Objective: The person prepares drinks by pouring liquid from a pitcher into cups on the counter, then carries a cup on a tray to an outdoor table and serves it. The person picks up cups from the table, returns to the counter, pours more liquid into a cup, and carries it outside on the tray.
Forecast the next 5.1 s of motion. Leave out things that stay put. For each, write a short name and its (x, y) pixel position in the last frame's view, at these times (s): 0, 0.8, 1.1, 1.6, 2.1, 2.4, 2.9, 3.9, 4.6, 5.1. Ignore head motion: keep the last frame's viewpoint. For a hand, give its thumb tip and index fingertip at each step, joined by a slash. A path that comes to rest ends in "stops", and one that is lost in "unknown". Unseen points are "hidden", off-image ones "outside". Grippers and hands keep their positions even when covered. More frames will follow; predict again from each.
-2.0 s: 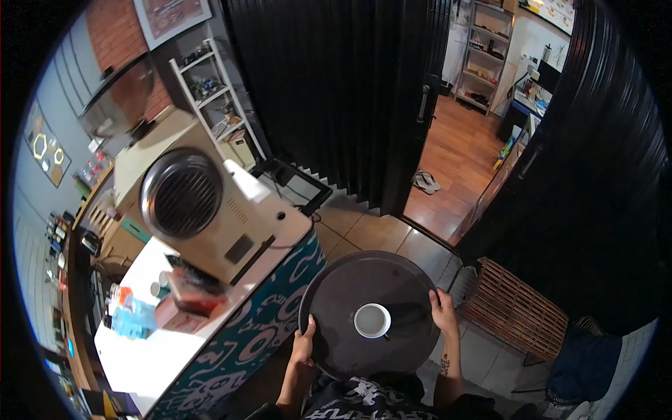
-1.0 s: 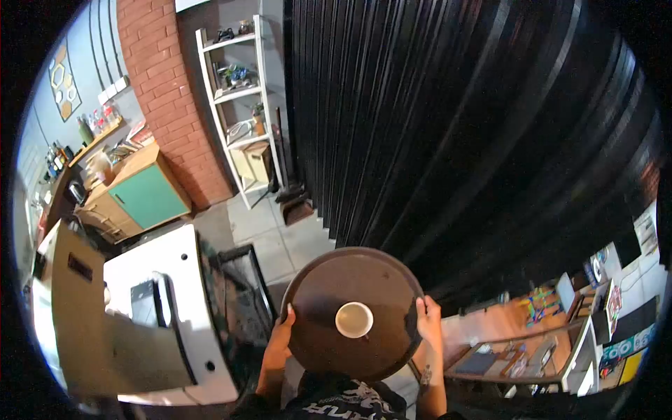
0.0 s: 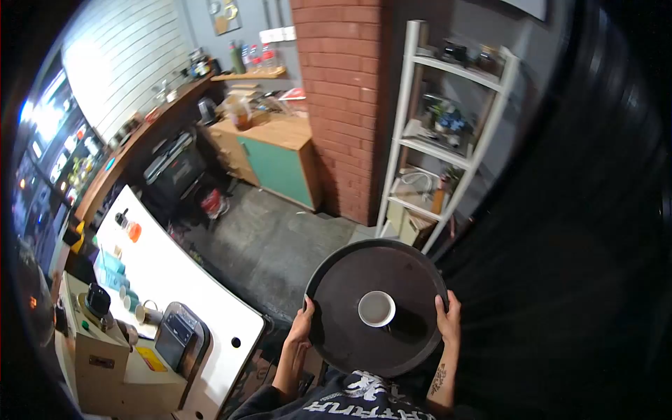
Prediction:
round dark brown tray: (377, 308) (285, 172) (259, 150) (257, 131) (266, 126) (272, 125) (265, 119) hidden hidden hidden
white mug with gold handle: (376, 310) (289, 179) (265, 157) (262, 135) (270, 128) (274, 127) (259, 124) (149, 235) (156, 291) (157, 304)
left hand: (309, 293)/(319, 304) (245, 194)/(261, 203) (231, 180)/(245, 189) (234, 148)/(244, 158) (245, 139)/(253, 151) (250, 139)/(259, 150) (242, 136)/(243, 145) (148, 219)/(137, 236) (150, 274)/(145, 294) (151, 285)/(146, 307)
right hand: (437, 296)/(444, 291) (331, 159)/(332, 157) (296, 135)/(296, 131) (266, 136)/(268, 136) (268, 129)/(273, 128) (271, 128)/(278, 127) (258, 126)/(265, 124) (158, 225)/(158, 224) (152, 275)/(153, 275) (154, 285)/(157, 286)

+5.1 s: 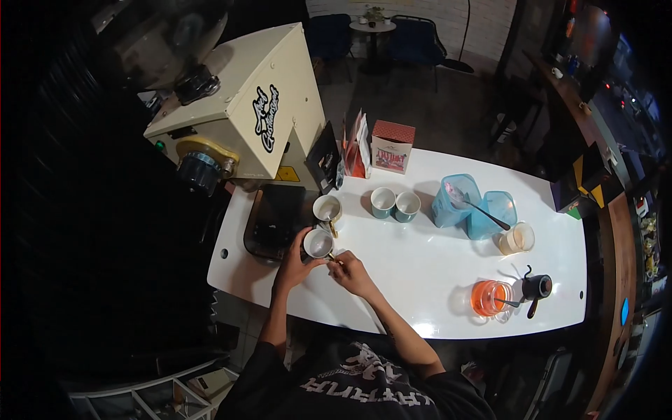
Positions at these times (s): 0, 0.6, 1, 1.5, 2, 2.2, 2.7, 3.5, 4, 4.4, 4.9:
teal cup with white inside: (382, 203) (382, 203) (381, 202) (390, 227) (407, 267) (411, 268) stops
teal cup with white inside: (406, 207) (406, 207) (407, 207) (419, 237) (444, 283) (446, 285) (446, 286) (451, 286) (466, 287) (474, 287) (478, 285)
small metal spoon: (505, 301) (505, 301) (505, 301) (505, 301) (505, 301) (505, 301) (505, 301) (509, 303) (508, 300) (509, 302) (515, 290)
left hand: (326, 263)/(312, 229) (353, 241)/(338, 206) (391, 216)/(370, 184) (401, 240)/(388, 214) (414, 281)/(411, 253) (416, 286)/(416, 255) (424, 295)/(443, 261) (444, 301)/(454, 270) (459, 303)/(468, 273) (468, 301)/(475, 272) (476, 298)/(481, 272)
right hand: (331, 264)/(335, 266) (403, 231)/(422, 213) (396, 216)/(418, 197) (410, 247)/(435, 228) (431, 294)/(458, 277) (434, 299)/(464, 285) (487, 332)/(500, 328) (515, 307)/(510, 315) (513, 299)/(506, 314) (511, 302)/(506, 316) (517, 292)/(513, 305)

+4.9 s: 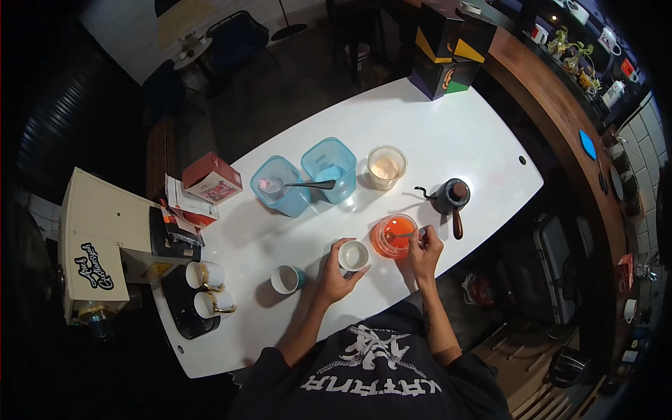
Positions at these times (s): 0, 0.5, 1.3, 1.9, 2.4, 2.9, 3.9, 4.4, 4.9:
teal cup with white inside: (353, 257) (352, 253) (334, 257) (334, 258) (334, 258) (335, 258) (335, 258) (337, 266) (417, 349)
long metal spoon: (299, 185) (299, 185) (294, 185) (294, 177) (310, 173) (291, 186) (296, 188) stops
left hand: (367, 267)/(351, 240) (367, 263)/(349, 236) (353, 268)/(332, 241) unknown
right hand: (416, 228)/(422, 243) (417, 222)/(429, 220) (311, 180)/(310, 184) (308, 182)/(301, 178) (333, 169)/(323, 169) (310, 195)/(306, 191) (383, 234)/(383, 220) (394, 293)/(396, 283) (448, 400)/(449, 394)

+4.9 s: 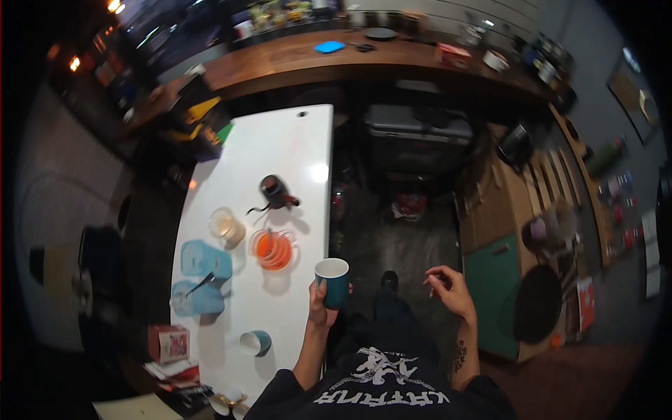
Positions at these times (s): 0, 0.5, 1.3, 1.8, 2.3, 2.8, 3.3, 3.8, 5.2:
teal cup with white inside: (332, 281) (467, 239) (541, 193) (532, 177) (528, 182) (528, 180) (531, 178) (528, 180) (535, 173)
clear plastic pitcher: (550, 226) (550, 226) (553, 226) (552, 216) (552, 196) (547, 189) (546, 188) (545, 193) (548, 185)
left hand: (320, 285)/(336, 267) (458, 232)/(466, 231) (540, 185)/(538, 189) (530, 167)/(534, 173) (526, 171)/(532, 178) (525, 169)/(533, 178) (529, 170)/(535, 178) (523, 169)/(530, 177) (534, 163)/(537, 168)
right hand: (430, 278)/(427, 275) (532, 287)/(529, 286) (557, 245)/(559, 245) (560, 236)/(561, 238) (564, 213)/(563, 216) (558, 204)/(559, 206) (559, 204)/(560, 207) (556, 209)/(558, 211) (560, 198)/(561, 200)

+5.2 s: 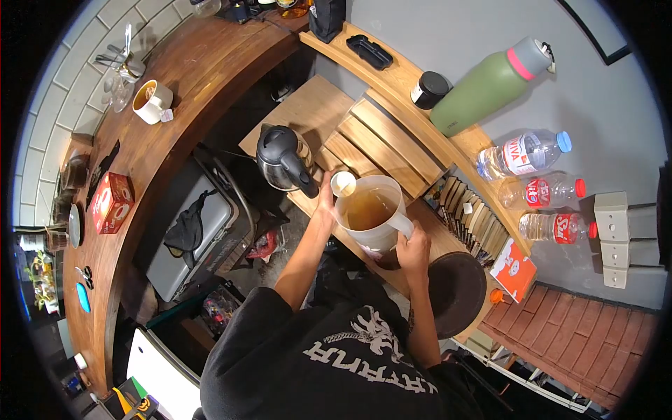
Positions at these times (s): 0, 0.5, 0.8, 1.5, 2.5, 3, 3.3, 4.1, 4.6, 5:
left hand: (333, 168)/(343, 172) (325, 170)/(339, 170) (325, 170)/(342, 171) (323, 172)/(340, 171) stops
right hand: (402, 233)/(407, 231) (399, 228)/(403, 226) (397, 228)/(403, 227) (395, 227)/(401, 225) stops

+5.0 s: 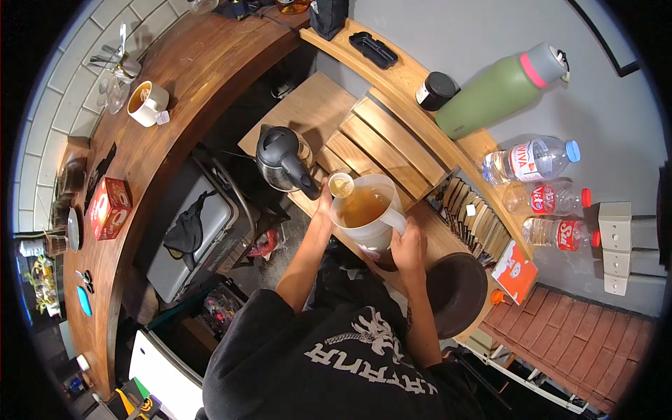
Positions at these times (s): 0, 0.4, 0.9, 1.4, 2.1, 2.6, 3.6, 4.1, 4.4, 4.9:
round dark brown tray: (454, 295) (454, 295) (454, 295) (454, 295) (454, 295) (454, 295) (454, 295) (454, 295) (451, 299) (439, 303)
teal cup with white inside: (341, 185) (340, 185) (341, 187) (360, 200) (356, 235) (371, 293) (464, 320) (467, 305) (464, 303) (453, 307)
clear plastic pitcher: (368, 213) (368, 213) (373, 215) (397, 235) (420, 268) stops
left hand: (322, 176)/(340, 176) (322, 176)/(341, 175) (324, 178)/(342, 178) (348, 186)/(365, 193) (345, 217)/(371, 221) (362, 281)/(389, 281) (431, 303)/(426, 302) (429, 298)/(429, 289) (431, 293)/(436, 281) (423, 292)/(418, 278)
right hand: (396, 229)/(402, 228) (395, 229)/(402, 227) (404, 230)/(410, 230) (432, 257)/(433, 259) (442, 285)/(446, 292) (457, 320)/(479, 305) (456, 322)/(474, 313) (456, 311)/(477, 301) (468, 327)/(482, 327) (466, 326)/(468, 326)

